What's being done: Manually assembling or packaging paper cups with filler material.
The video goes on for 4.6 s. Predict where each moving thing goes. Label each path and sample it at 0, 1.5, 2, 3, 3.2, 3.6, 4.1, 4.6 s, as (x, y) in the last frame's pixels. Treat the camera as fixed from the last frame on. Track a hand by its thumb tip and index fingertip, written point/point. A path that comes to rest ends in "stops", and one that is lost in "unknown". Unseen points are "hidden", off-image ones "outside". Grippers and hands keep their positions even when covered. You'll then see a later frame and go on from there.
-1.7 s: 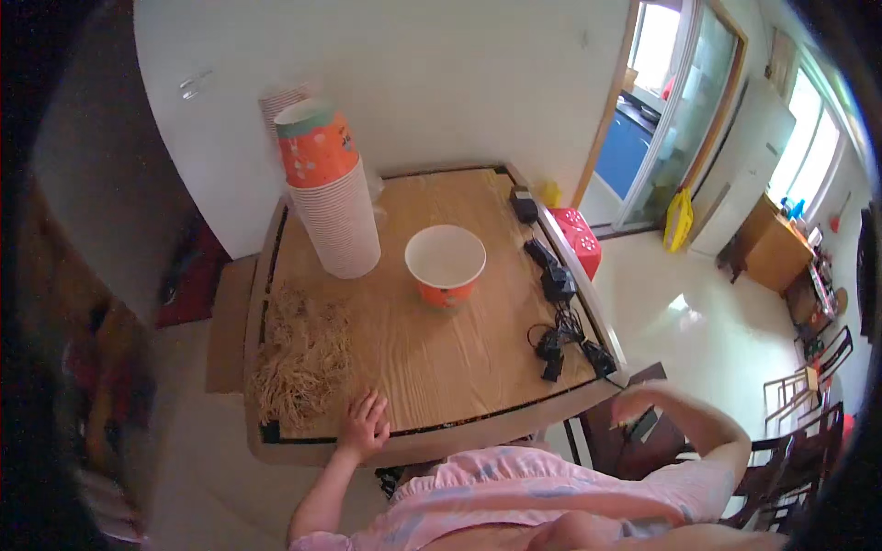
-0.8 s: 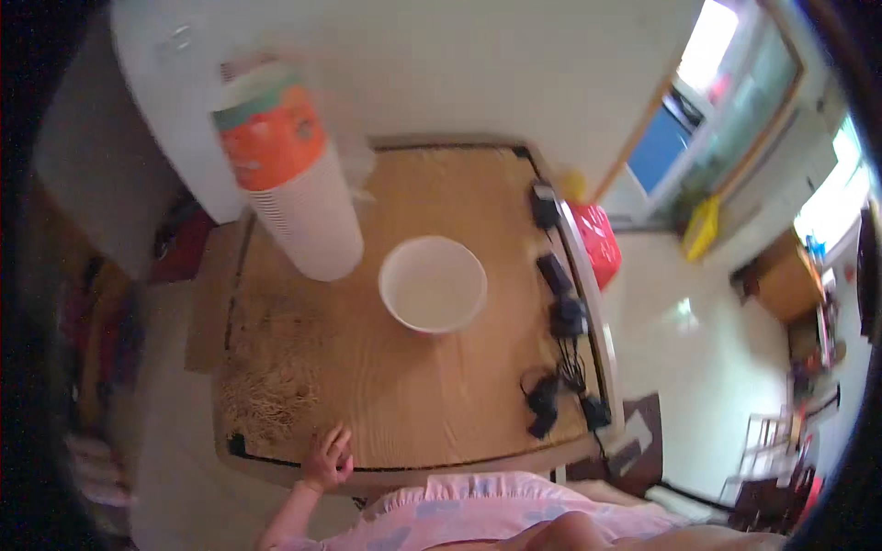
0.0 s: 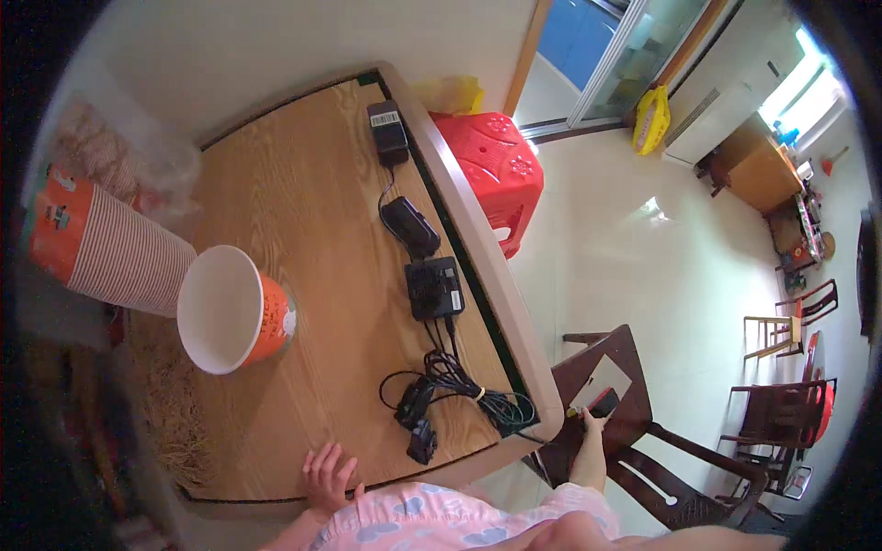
single strand of tan twine: hidden hidden hidden (92, 467) (88, 458) (137, 412) (143, 411) outside
smartphone: (602, 404) (589, 421) stops
left hand: (361, 483)/(352, 462) (345, 475)/(343, 461) (244, 471)/(235, 464) unknown
right hand: (580, 408)/(606, 415) (368, 348)/(338, 310) (263, 496)/(249, 481) (264, 453)/(259, 450) (258, 448)/(257, 444) (129, 398)/(136, 402) (139, 412)/(148, 406) outside

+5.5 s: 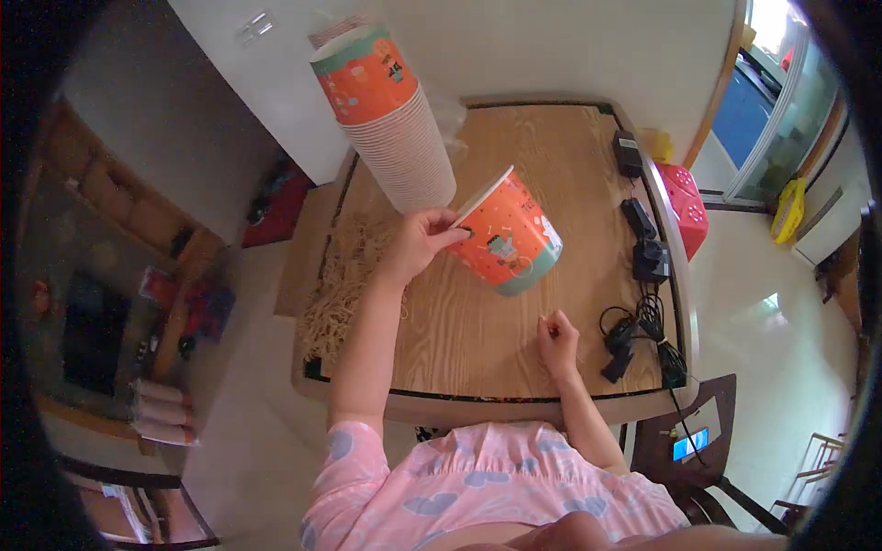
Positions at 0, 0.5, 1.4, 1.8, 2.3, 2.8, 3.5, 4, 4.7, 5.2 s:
orange paper cup with white interior: (506, 234) (495, 246) (480, 272) (503, 261) (503, 253) (474, 262) (478, 262) (480, 263) (465, 280) (465, 280)
single strand of tan twine: (549, 325) (552, 321) (547, 316) (526, 297) (528, 294) (503, 303) hidden hidden (484, 372) (488, 368)
left hand: (464, 233)/(468, 223) (453, 256)/(455, 247) (454, 231)/(464, 235) (506, 254)/(510, 246) (505, 255)/(507, 244) (506, 296)/(504, 286) (513, 295)/(513, 286) (512, 297)/(512, 287) (488, 379)/(494, 369) (490, 367)/(488, 364)
right hand: (542, 320)/(553, 332) (542, 317)/(548, 322) (546, 318)/(546, 318) (533, 304)/(530, 308) (533, 298)/(537, 294) (502, 326)/(510, 300) (505, 328)/(519, 295) (503, 321)/(530, 287) (493, 384)/(489, 322) (491, 390)/(485, 340)

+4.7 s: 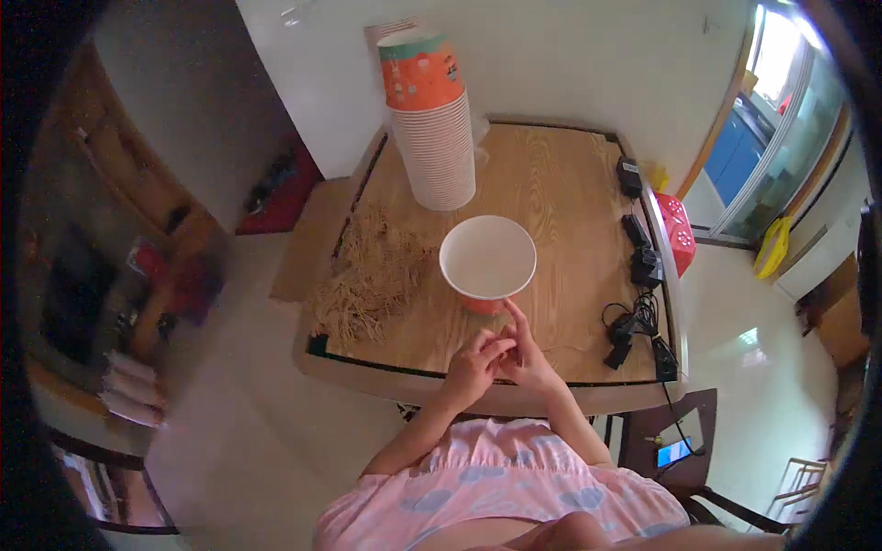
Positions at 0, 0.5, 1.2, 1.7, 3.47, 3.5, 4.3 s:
orange paper cup with white interior: (488, 263) (488, 263) (495, 265) (496, 267) (497, 273) (498, 276) (507, 302)
single strand of tan twine: (500, 349) (503, 347) (592, 286) hidden hidden hidden hidden
left hand: (503, 356)/(511, 345) (504, 347)/(501, 344) (467, 304)/(473, 297) (461, 244)/(455, 228) (491, 298)/(493, 284) (491, 298)/(494, 283) (498, 306)/(498, 297)
right hand: (506, 362)/(508, 301) (506, 367)/(503, 319) (586, 271)/(587, 276) (530, 260)/(535, 250) (537, 309)/(542, 273) (539, 312)/(542, 276) (524, 323)/(525, 290)

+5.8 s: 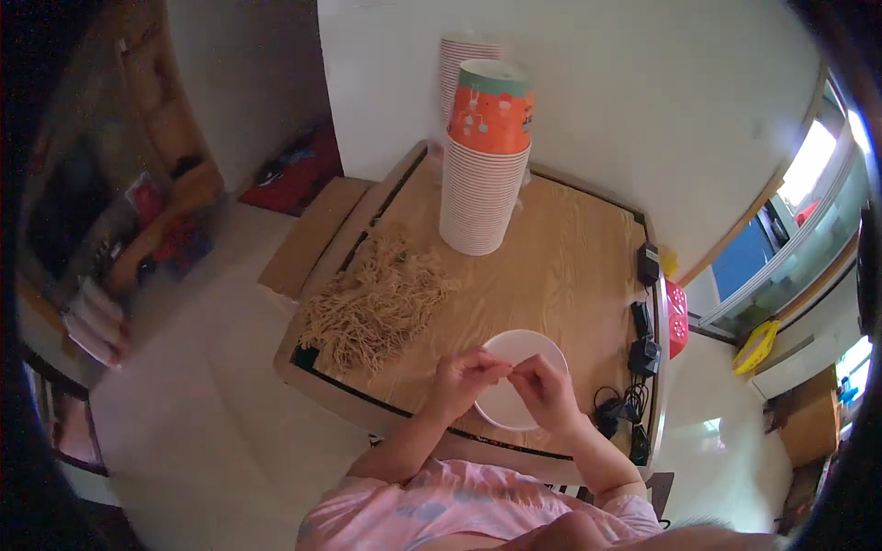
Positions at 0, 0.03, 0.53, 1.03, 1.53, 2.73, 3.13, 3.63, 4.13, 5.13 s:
orange paper cup with white interior: (521, 379) (521, 379) (521, 379) (521, 379) (521, 379) (521, 379) (521, 379) (530, 377) (533, 375) (544, 374)
single strand of tan twine: (511, 371) (511, 369) (511, 368) (513, 366) (509, 367) (498, 374) (501, 351) (497, 353) (495, 349) (500, 356)
left hand: (504, 370)/(506, 364) (502, 369)/(505, 362) (503, 373)/(505, 362) (506, 366)/(504, 365) (502, 363)/(496, 371) (493, 379)/(491, 373) (474, 331)/(478, 323) (476, 354)/(487, 339) (477, 354)/(487, 340) (490, 360)/(489, 355)
right hand: (513, 378)/(518, 371) (514, 377)/(518, 371) (517, 374)/(521, 373) (519, 371)/(519, 369) (515, 372)/(517, 371) (505, 378)/(507, 378) (500, 358)/(500, 355) (498, 357)/(498, 350) (497, 354)/(498, 348) (509, 373)/(510, 357)

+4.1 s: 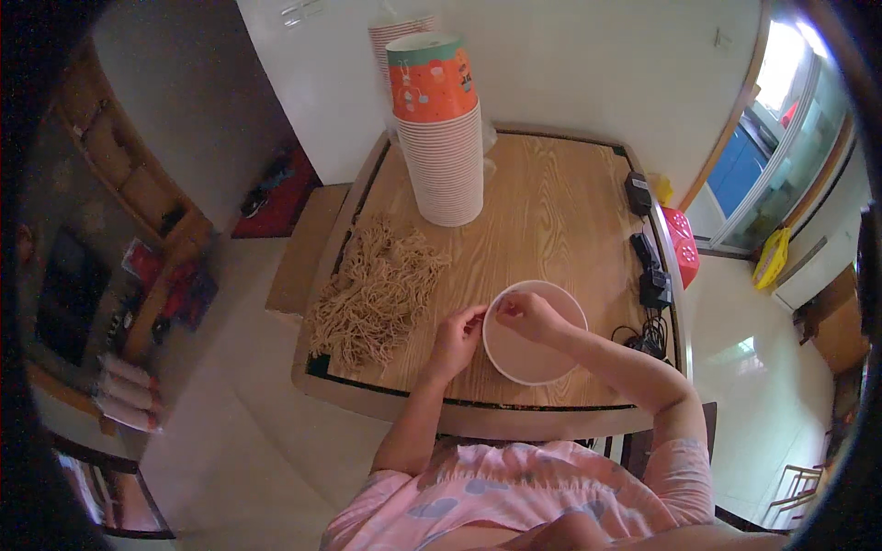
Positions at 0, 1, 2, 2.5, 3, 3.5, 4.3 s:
orange paper cup with white interior: (535, 332) (545, 329) (554, 351) (537, 359) (541, 369) (546, 370) (550, 372)
single strand of tan twine: (496, 314) (500, 320) (517, 301) (525, 297) (515, 309) (531, 314) (532, 314)
left hand: (478, 324)/(485, 307) (492, 327)/(491, 321) (511, 301)/(510, 299) (522, 304)/(522, 308) (525, 311)/(520, 316) (527, 313)/(532, 318) (529, 321)/(527, 324)
right hand: (499, 319)/(499, 313) (512, 335)/(511, 319) (518, 301)/(523, 296) (519, 282)/(524, 290) (515, 297)/(527, 310) (523, 307)/(532, 314) (523, 306)/(533, 312)

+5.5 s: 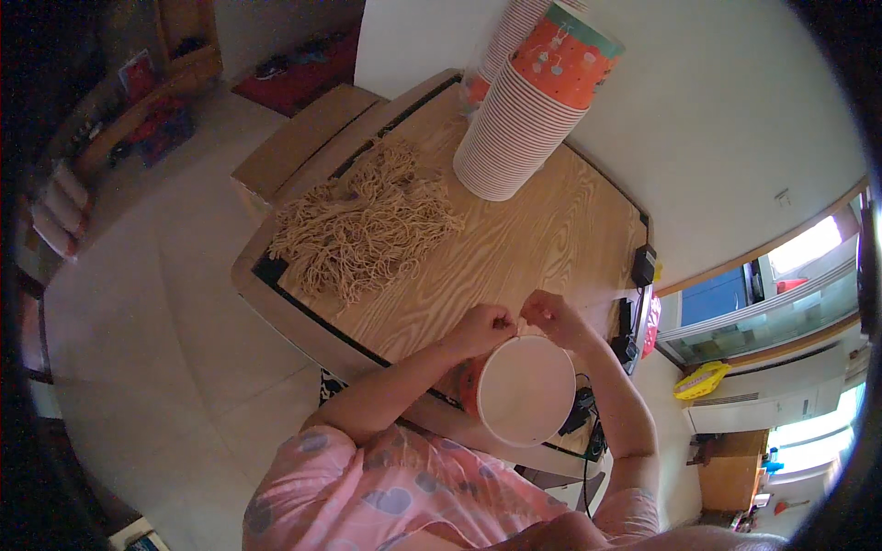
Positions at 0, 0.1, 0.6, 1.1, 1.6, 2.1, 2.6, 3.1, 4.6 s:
left hand: (515, 330)/(509, 331) (515, 332)/(509, 333) (517, 330)/(510, 332) (515, 330)/(509, 331) (511, 322)/(507, 328) (511, 334)/(514, 328) (512, 324)/(509, 323) (511, 312)/(511, 320) (512, 313)/(507, 319)

